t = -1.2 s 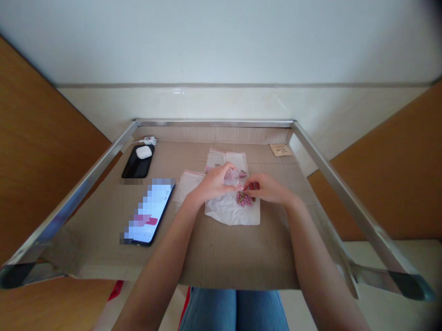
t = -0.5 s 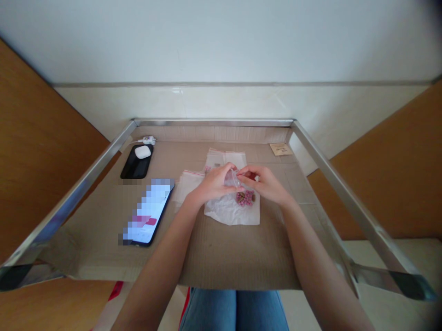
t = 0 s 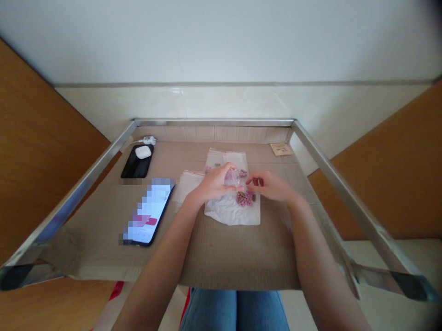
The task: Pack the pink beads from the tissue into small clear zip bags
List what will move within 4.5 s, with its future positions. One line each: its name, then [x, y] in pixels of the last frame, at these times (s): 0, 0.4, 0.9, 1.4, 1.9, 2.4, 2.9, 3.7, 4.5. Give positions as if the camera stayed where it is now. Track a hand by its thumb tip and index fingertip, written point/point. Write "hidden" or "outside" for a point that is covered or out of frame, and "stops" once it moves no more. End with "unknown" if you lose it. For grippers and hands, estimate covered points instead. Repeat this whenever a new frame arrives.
left hand: [244, 190]/[239, 175] [243, 190]/[239, 174] [246, 193]/[240, 177] [244, 188]/[238, 174] [243, 187]/[237, 173] [247, 190]/[241, 175] [246, 187]/[239, 173] [245, 187]/[238, 172] [234, 165]/[229, 164]
right hand: [249, 186]/[248, 187] [248, 190]/[248, 195] [239, 182]/[236, 183] [250, 191]/[249, 193] [249, 192]/[250, 196] [242, 172]/[238, 175] [244, 191]/[242, 191] [247, 173]/[247, 172] [243, 172]/[240, 174]

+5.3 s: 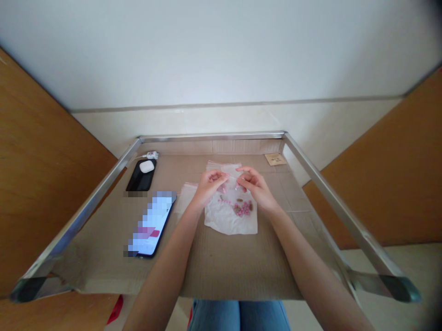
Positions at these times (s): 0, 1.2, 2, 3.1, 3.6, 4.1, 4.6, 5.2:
small clear zip bag: [230, 188] [230, 192] [236, 188] [234, 174] [233, 176] [236, 172] stops
small clear zip bag: [186, 197] [186, 197] [186, 197] [186, 197] [186, 197] [196, 194] [198, 196] [226, 197]
left hand: [230, 176]/[227, 180] [234, 180]/[231, 182] [231, 176]/[234, 181] [230, 178]/[229, 171] [217, 172]/[218, 170] [200, 196]/[191, 188] [202, 195]/[194, 190] [233, 199]/[230, 185]
right hand: [239, 180]/[237, 172] [239, 181]/[237, 173] [244, 176]/[243, 171] [242, 179]/[239, 176] [241, 180]/[241, 179] [244, 178]/[242, 176] [246, 176]/[243, 176] [233, 190]/[231, 189]

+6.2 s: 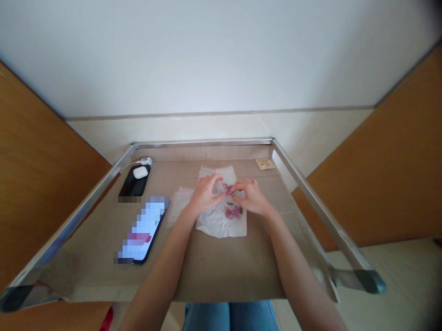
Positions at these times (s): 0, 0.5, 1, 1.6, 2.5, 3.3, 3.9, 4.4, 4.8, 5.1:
right hand: [233, 195]/[230, 195] [228, 209]/[228, 208] [230, 188]/[229, 188] [229, 200]/[228, 200] [229, 208]/[231, 208] [227, 189]/[225, 191] [230, 201]/[230, 198] [229, 211]/[230, 210] [230, 199]/[230, 200] [231, 188]/[230, 189]

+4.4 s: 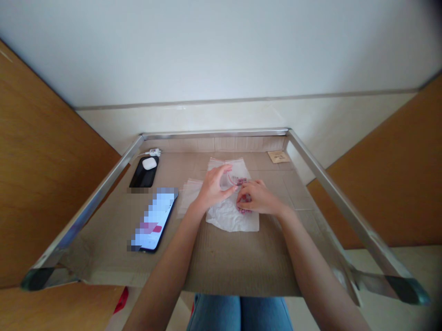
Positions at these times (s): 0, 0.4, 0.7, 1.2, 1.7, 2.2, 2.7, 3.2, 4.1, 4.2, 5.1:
left hand: [236, 187]/[234, 168] [236, 189]/[235, 169] [239, 193]/[238, 172] [242, 196]/[240, 173] [239, 189]/[235, 168] [240, 191]/[236, 169] [240, 192]/[236, 171] [240, 192]/[238, 172] [241, 196]/[239, 171] [241, 195]/[238, 171] [240, 193]/[236, 168]
right hand: [240, 205]/[240, 205] [241, 193]/[240, 195] [243, 182]/[242, 183] [239, 184]/[237, 186] [247, 205]/[246, 206] [246, 207]/[247, 207] [245, 206]/[247, 205] [245, 203]/[246, 205] [241, 186]/[239, 187] [243, 185]/[242, 186] [244, 209]/[247, 210]

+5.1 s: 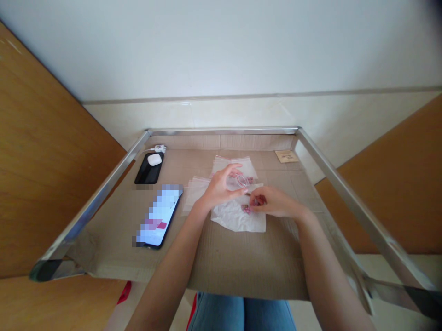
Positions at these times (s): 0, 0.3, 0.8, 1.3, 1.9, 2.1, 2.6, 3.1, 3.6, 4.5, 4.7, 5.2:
left hand: [248, 192]/[244, 167] [248, 192]/[244, 167] [248, 194]/[246, 168] [245, 188]/[241, 163] [246, 187]/[241, 162] [246, 188]/[242, 163] [246, 189]/[243, 164] [236, 173]/[232, 160] [235, 170]/[231, 168] [238, 175]/[230, 168] [242, 178]/[235, 166] [243, 179]/[238, 169]
right hand: [250, 209]/[253, 209] [251, 210]/[252, 211] [250, 185]/[248, 186] [251, 187]/[250, 187] [253, 187]/[252, 187] [255, 179]/[254, 178] [243, 183]/[241, 187] [250, 176]/[249, 173] [249, 176]/[250, 171] [249, 177]/[246, 167] [249, 178]/[244, 170] [247, 180]/[242, 171]

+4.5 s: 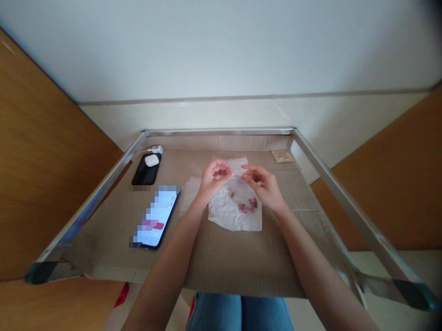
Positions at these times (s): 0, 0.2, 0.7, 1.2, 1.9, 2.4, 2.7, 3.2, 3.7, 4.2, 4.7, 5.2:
small clear zip bag: [237, 186] [238, 186] [236, 186] [237, 188] [237, 187] [235, 177] [234, 169] [240, 170] stops
small clear zip bag: [190, 193] [190, 193] [190, 193] [190, 193] [190, 193] [190, 193] [190, 193] [190, 193] [196, 192] [202, 191] [214, 178] [239, 180]
left hand: [234, 175]/[227, 168] [238, 178]/[232, 167] [239, 179]/[234, 169] [241, 181]/[231, 173] [237, 176]/[233, 164] [229, 168]/[225, 152] [223, 163]/[216, 149] [226, 171]/[227, 169] [211, 165]/[210, 162] [205, 190]/[200, 182] [208, 181]/[209, 179] [235, 182]/[238, 179]
right hand: [245, 177]/[242, 167] [245, 178]/[241, 170] [243, 180]/[238, 171] [242, 182]/[238, 175] [244, 179]/[242, 169] [238, 185]/[242, 165] [240, 180]/[246, 166] [249, 174]/[252, 163] [245, 175]/[245, 171] [246, 175]/[248, 167] [250, 171]/[247, 170] [245, 175]/[244, 177]

